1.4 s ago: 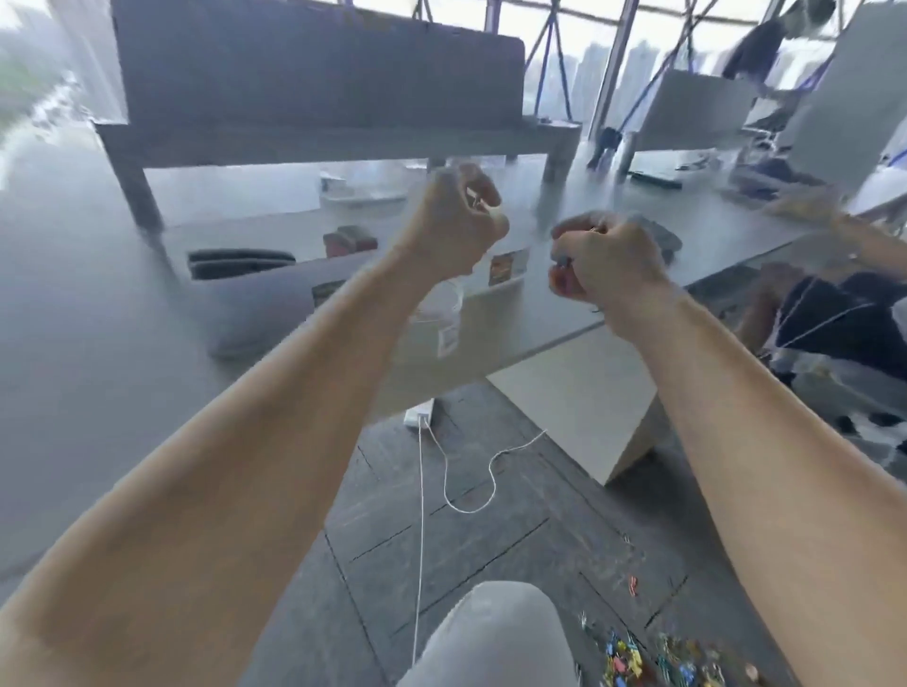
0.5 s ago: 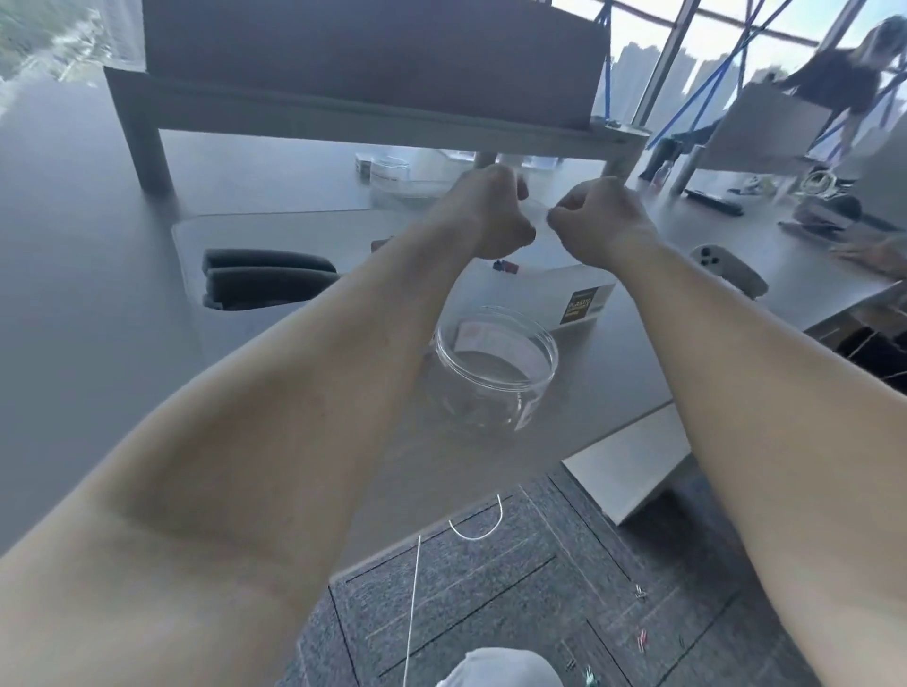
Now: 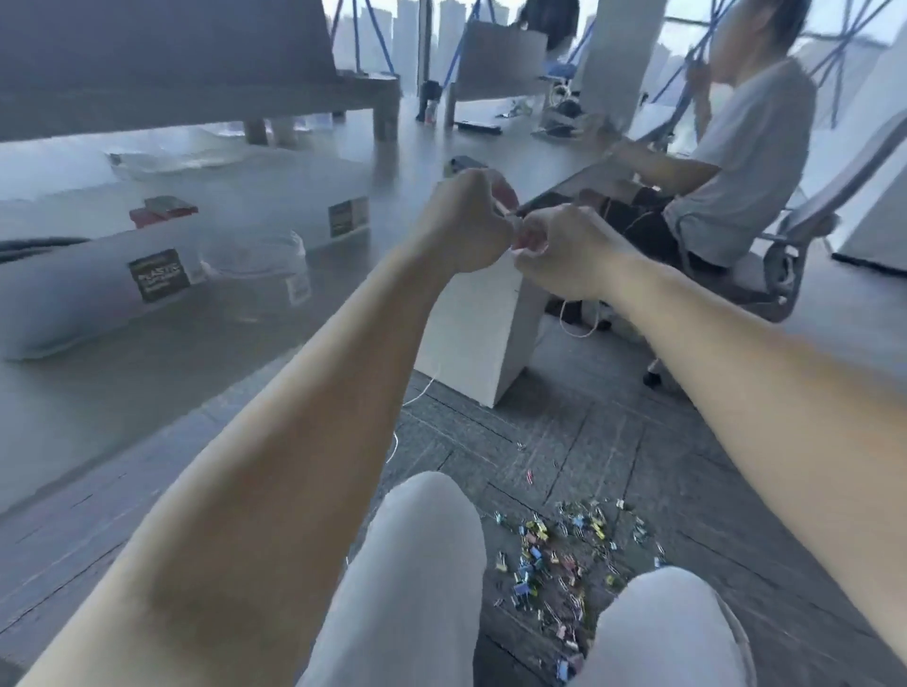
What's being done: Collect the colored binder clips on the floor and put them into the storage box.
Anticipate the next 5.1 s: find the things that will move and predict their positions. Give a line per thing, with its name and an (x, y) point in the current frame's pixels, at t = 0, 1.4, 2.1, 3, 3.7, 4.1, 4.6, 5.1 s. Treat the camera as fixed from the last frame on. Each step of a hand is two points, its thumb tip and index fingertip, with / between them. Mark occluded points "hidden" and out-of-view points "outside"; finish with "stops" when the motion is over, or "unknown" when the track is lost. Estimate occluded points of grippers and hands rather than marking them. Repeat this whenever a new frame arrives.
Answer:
orange round magnet: hidden (596, 641) (596, 641) (579, 650) (587, 664) (602, 662) (564, 668) hidden
pink binder clip: hidden (636, 607) (587, 653) (579, 660) hidden hidden hidden (596, 657)
teal binder clip: hidden hidden (574, 647) (582, 659) hidden hidden hidden outside
left hand: (519, 218)/(519, 209) (636, 489)/(632, 492) (543, 600)/(544, 591) (534, 585)/(542, 585) (566, 604)/(557, 602) (566, 596)/(561, 597) (583, 604)/(573, 598) (572, 641)/(575, 634)
right hand: (515, 251)/(509, 255) (675, 537)/(675, 545) (574, 652)/(599, 658) (595, 668)/(588, 670) (578, 673)/(588, 676) (592, 662)/(592, 666) (553, 656)/(569, 672) outside/(612, 669)

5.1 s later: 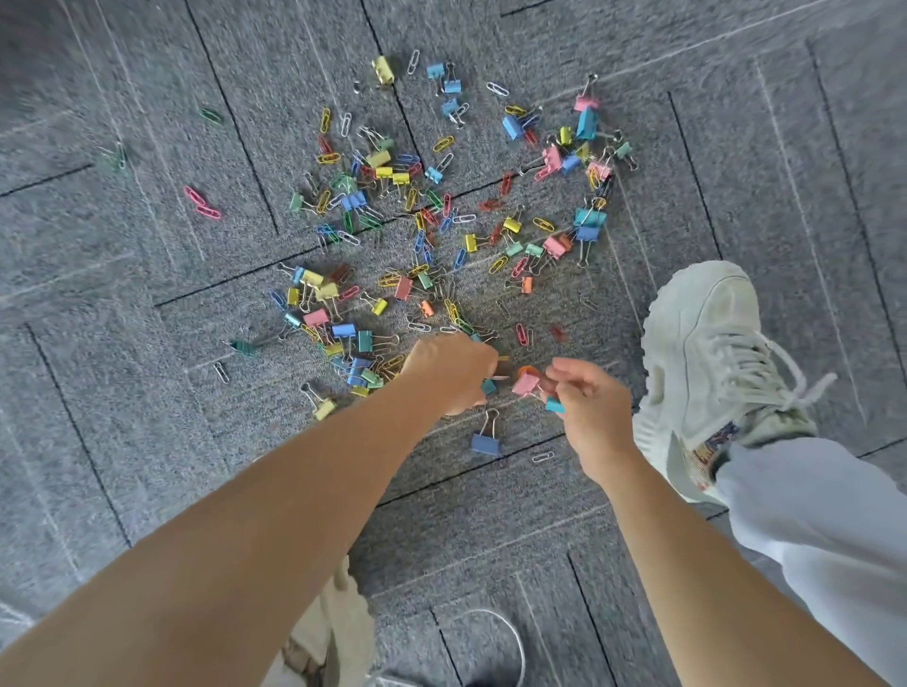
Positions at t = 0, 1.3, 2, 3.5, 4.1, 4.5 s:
orange round magnet: hidden (499, 355) (455, 352) stops
large blue binder clip: (486, 443) (486, 443) (486, 443) hidden (491, 447) (505, 442)
pink binder clip: (526, 382) (520, 362) hidden hidden hidden hidden
teal binder clip: (554, 405) (492, 403) (493, 405) (499, 440) hidden hidden
handful of blue and pink binder clips: hidden hidden (454, 411) hidden (444, 378) hidden
left hand: (483, 389)/(478, 366) (518, 364)/(494, 367) (461, 415)/(444, 384) (454, 409)/(446, 404) (446, 390)/(462, 396) (421, 379)/(417, 391)
right hand: (563, 388)/(551, 367) (519, 378)/(511, 398) (497, 390)/(510, 386) (475, 435)/(505, 460) (493, 438)/(492, 434) (499, 434)/(490, 430)

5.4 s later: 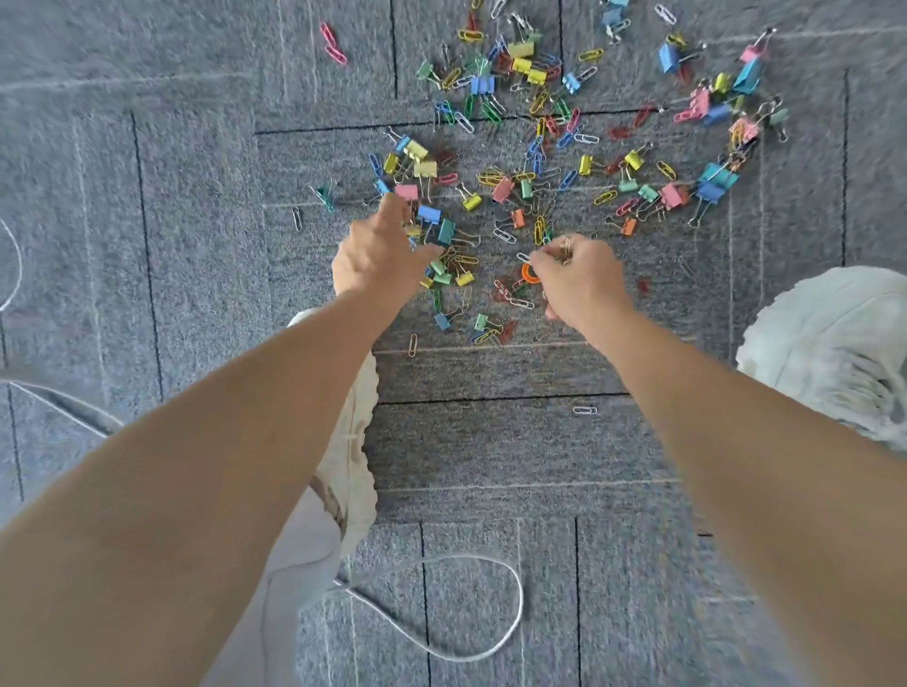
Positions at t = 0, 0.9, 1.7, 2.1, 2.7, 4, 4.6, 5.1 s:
handful of blue and pink binder clips: hidden (365, 216) (383, 214) (392, 213) hidden (429, 226) (424, 132) hidden
left hand: (439, 242)/(402, 213) (397, 191)/(390, 211) (447, 253)/(418, 258) (412, 221)/(407, 199) (448, 208)/(417, 207) (439, 236)/(437, 217) (475, 197)/(458, 173) unknown
right hand: (540, 253)/(536, 262) (448, 239)/(450, 213) (488, 213)/(478, 212) (531, 161)/(517, 156) (509, 192)/(525, 190) (524, 210)/(521, 219) (584, 179)/(603, 162) unknown

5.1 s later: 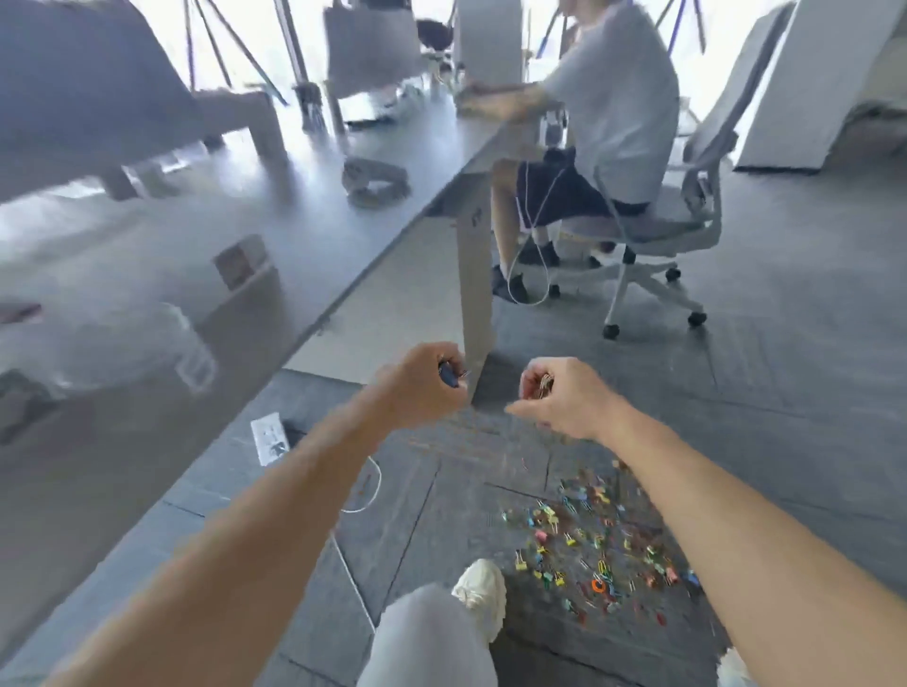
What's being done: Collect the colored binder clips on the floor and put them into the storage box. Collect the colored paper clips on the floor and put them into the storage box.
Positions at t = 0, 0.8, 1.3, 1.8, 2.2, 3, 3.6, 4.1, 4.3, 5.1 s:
orange round magnet: (598, 585) (598, 585) (598, 585) (598, 585) (598, 585) (598, 585) (598, 585) (596, 577) (604, 570) (568, 532)
handful of blue and pink binder clips: (449, 373) (11, 210) (122, 271) hidden hidden hidden hidden hidden hidden hidden
left hand: (463, 395)/(459, 387) (52, 242)/(40, 232) (134, 248)/(101, 219) (335, 267)/(340, 236) (603, 530)/(596, 526) (605, 660)/(594, 656) (544, 599)/(545, 572) (521, 573)/(527, 557) (526, 583)/(523, 572) (531, 571)/(530, 570)
right hand: (508, 412)/(526, 402) (79, 184)/(93, 183) (138, 162)/(150, 179) (482, 260)/(478, 314) (778, 553)/(767, 562) outside (610, 596)/(609, 584) (593, 578)/(589, 575) (605, 568)/(600, 564) (560, 580)/(565, 581)

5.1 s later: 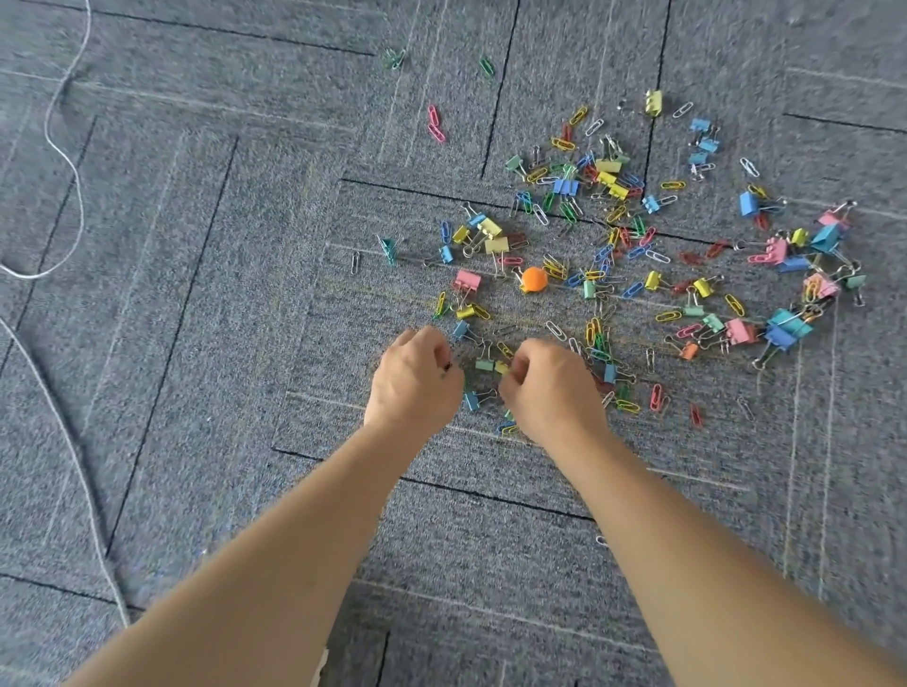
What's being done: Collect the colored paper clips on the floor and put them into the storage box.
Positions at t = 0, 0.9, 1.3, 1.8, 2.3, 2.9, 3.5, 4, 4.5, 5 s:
orange round magnet: (533, 279) (533, 279) (533, 279) (533, 279) (533, 279) (536, 281) (547, 305) (557, 327) (531, 327) (531, 327)
handful of mixed binder clips: (446, 368) (462, 396) (459, 387) (446, 383) (455, 373) (461, 330) hidden hidden (457, 280) (446, 295)
handful of green and yellow binder clips: hidden hidden hidden hidden (564, 347) (555, 319) (548, 293) (576, 335) (568, 337) (621, 342)
left hand: (447, 364)/(443, 366) (484, 404)/(445, 377) (487, 391)/(460, 383) (463, 388)/(456, 395) (450, 377)/(458, 360) (483, 334)/(448, 329) (440, 340)/(443, 345) (453, 276)/(444, 270) (462, 277)/(447, 278) (463, 286)/(434, 319)
right hand: (509, 373)/(517, 375) (517, 358)/(521, 355) (477, 348)/(500, 347) (507, 345)/(502, 352) (572, 317)/(563, 322) (519, 282)/(531, 265) (523, 293)/(517, 294) (570, 326)/(570, 316) (568, 324)/(566, 334) (607, 311)/(614, 325)

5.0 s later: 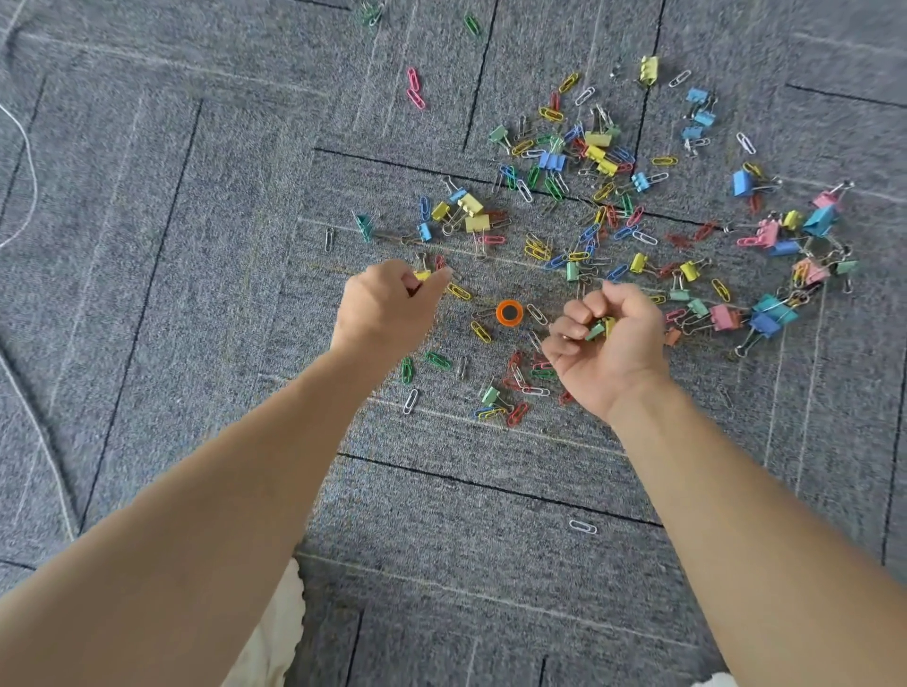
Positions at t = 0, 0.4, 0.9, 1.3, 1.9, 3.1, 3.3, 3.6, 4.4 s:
handful of mixed binder clips: (422, 276) (427, 274) (424, 287) (421, 298) (417, 317) (368, 234) (361, 231) (396, 224) hidden
handful of green and yellow binder clips: (601, 329) (593, 320) (583, 309) (584, 331) (599, 326) (513, 269) (506, 253) (510, 251) (523, 247)
left hand: (440, 267)/(410, 302) (428, 276)/(415, 272) (443, 275)/(404, 277) (433, 273)/(409, 285) (413, 277)/(434, 302) (385, 234)/(362, 227) (361, 235)/(363, 234) (403, 216)/(408, 219) (433, 235)/(404, 239)
right hand: (588, 296)/(594, 311) (577, 273)/(580, 258) (573, 293)/(587, 305) (571, 321)/(551, 296) (595, 297)/(596, 291) (512, 250)/(507, 250) (484, 222)/(486, 233) (430, 196)/(441, 178) (488, 248)/(499, 263)

